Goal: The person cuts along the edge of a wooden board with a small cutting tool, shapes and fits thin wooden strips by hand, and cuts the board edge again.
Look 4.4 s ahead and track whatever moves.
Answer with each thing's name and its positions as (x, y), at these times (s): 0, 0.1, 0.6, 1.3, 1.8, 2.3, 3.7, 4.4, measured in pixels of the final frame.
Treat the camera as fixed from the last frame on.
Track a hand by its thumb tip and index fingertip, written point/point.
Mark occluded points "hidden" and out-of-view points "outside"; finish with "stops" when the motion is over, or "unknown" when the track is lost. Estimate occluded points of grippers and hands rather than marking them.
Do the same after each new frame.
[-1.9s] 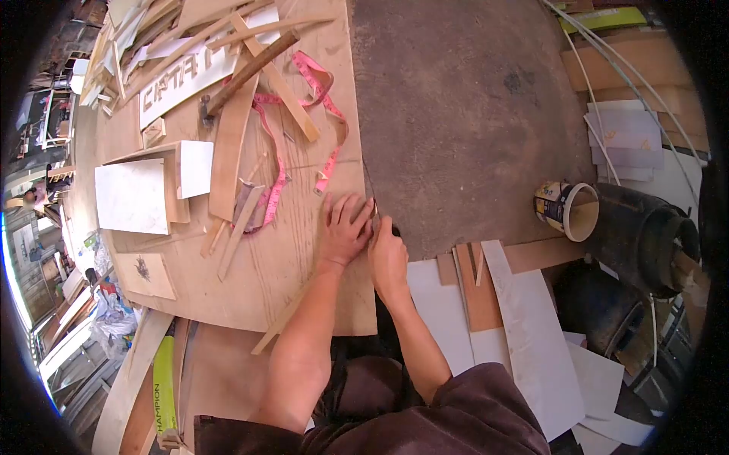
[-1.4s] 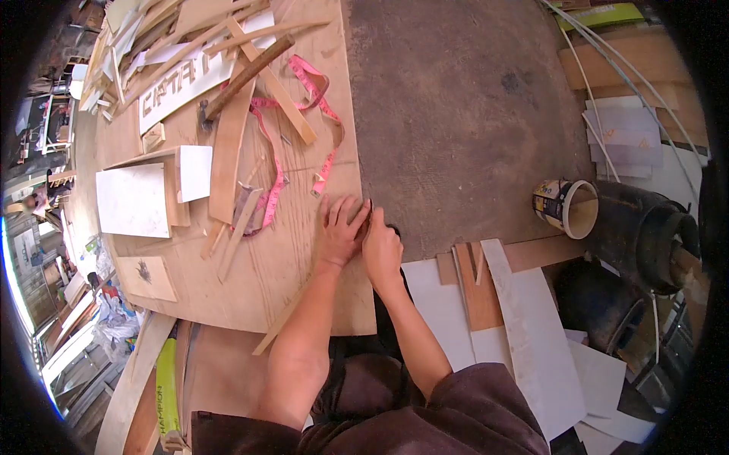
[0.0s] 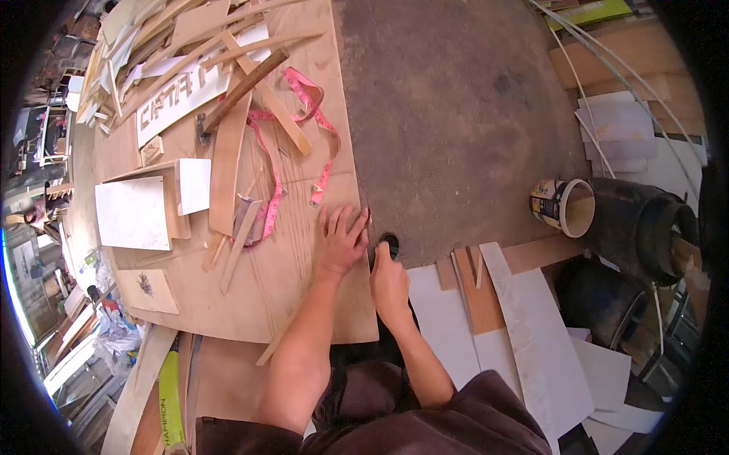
thin hacksaw blade: (371, 225) (370, 217) (370, 216) (371, 224) (369, 210) (372, 230) (372, 228) (371, 218)
right hand: (377, 258)/(381, 257) (374, 246)/(378, 246) (374, 244)/(379, 240) (376, 251)/(381, 251) (374, 235)/(378, 235) (377, 260)/(382, 261) (374, 259)/(379, 255) (374, 244)/(377, 247)

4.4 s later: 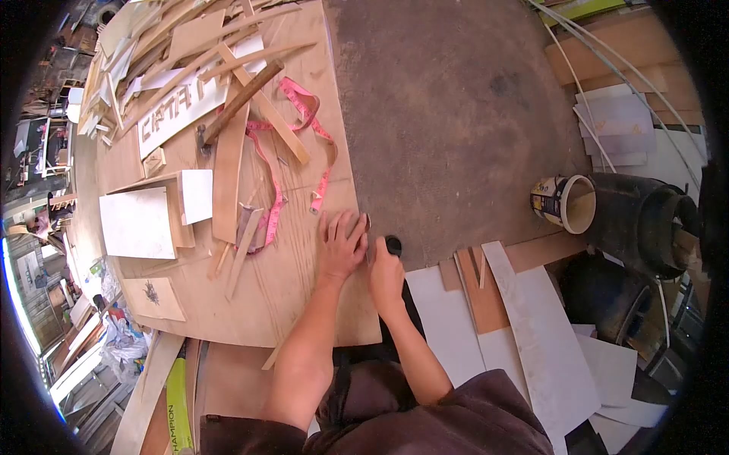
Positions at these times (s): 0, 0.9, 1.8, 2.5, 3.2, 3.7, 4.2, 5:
long thin wooden strip: (287, 334) (283, 336) (289, 331) (283, 341) (275, 351) (276, 349) (275, 346) (273, 356)
right hand: (373, 246)/(376, 249) (377, 258)/(381, 260) (375, 238)/(379, 241) (375, 239)/(378, 240) (374, 235)/(378, 237) (381, 263)/(385, 267) (387, 250)/(385, 261) (378, 241)/(374, 253)

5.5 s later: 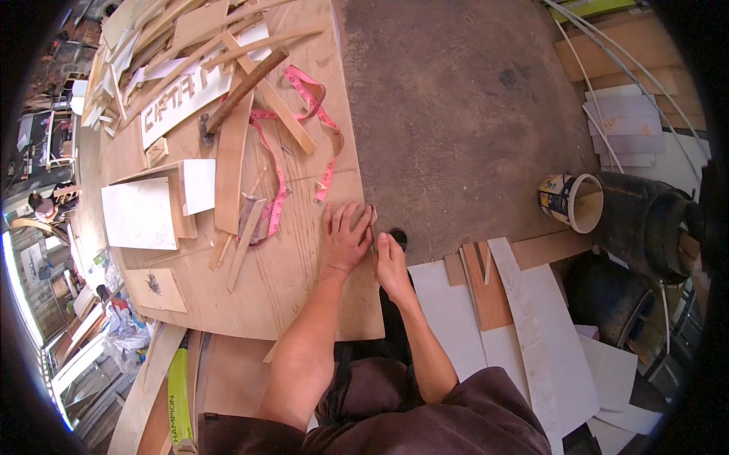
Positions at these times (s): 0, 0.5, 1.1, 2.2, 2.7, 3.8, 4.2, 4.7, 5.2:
right hand: (383, 233)/(377, 247) (382, 230)/(375, 242) (377, 222)/(372, 230) (380, 234)/(378, 247) (383, 227)/(377, 241) (380, 221)/(374, 231) (382, 228)/(375, 234) (382, 246)/(378, 254) (380, 222)/(377, 231)

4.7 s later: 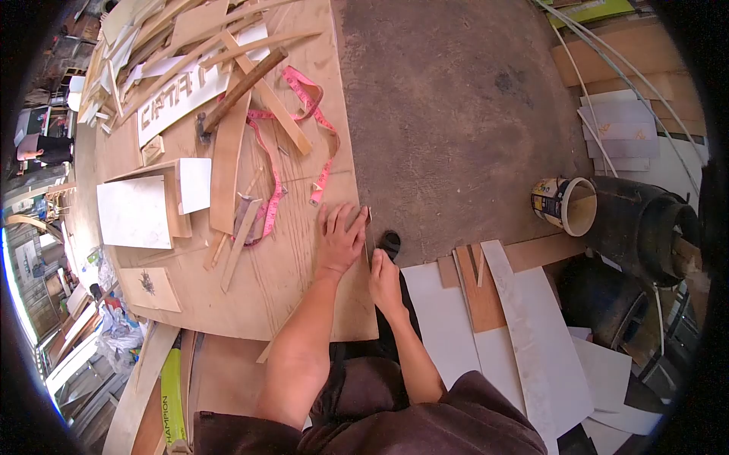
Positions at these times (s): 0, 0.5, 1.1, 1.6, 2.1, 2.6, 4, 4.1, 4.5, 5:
thin hacksaw blade: (370, 223) (369, 208) (371, 225) (370, 214) (369, 210) (371, 223) (368, 206) (368, 205) (366, 174) (364, 198)
long thin wooden strip: (269, 348) (269, 349) (269, 349) (269, 350) (269, 350) (268, 348) (282, 328) stops
right hand: (377, 247)/(372, 255) (376, 223)/(372, 232) (377, 251)/(373, 256) (375, 237)/(372, 242) (375, 228)/(372, 236) (379, 252)/(376, 257) (374, 228)/(370, 234) (373, 222)/(370, 229) (382, 216)/(377, 226) (384, 232)/(378, 247)

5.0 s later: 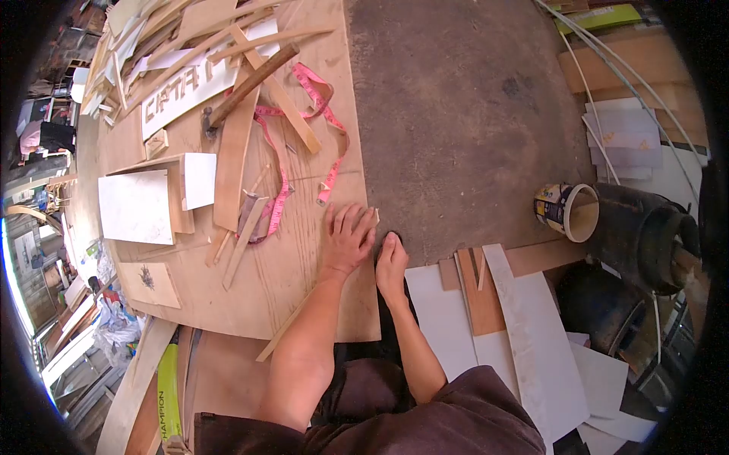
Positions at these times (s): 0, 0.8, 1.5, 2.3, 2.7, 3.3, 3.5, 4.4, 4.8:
thin hacksaw blade: (372, 199) (377, 208) (381, 216) (382, 214) (381, 213) (383, 219) (381, 212) (381, 218) (381, 220)
long thin wooden strip: (285, 324) (281, 350) (283, 370) (283, 366) (281, 366) (280, 367) stops

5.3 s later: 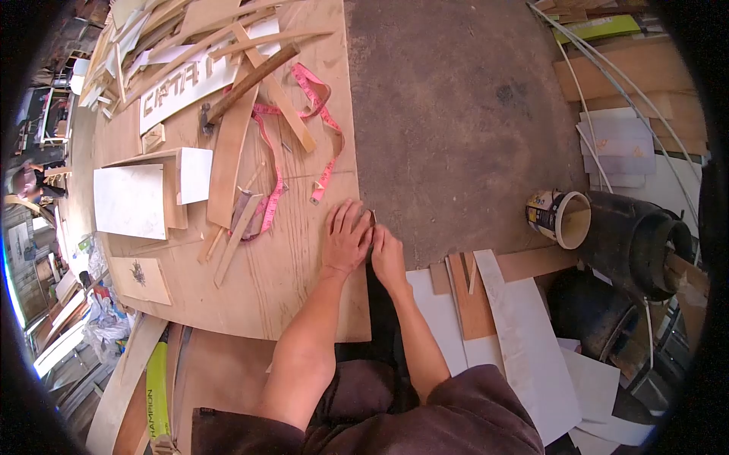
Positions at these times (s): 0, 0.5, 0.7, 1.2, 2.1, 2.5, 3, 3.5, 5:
right hand: (378, 228)/(374, 233) (382, 238)/(376, 242) (380, 227)/(374, 231) (382, 238)/(376, 242) (382, 240)/(377, 243) (379, 246)/(375, 248) (391, 231)/(386, 239) (380, 229)/(373, 235) (380, 226)/(373, 236)

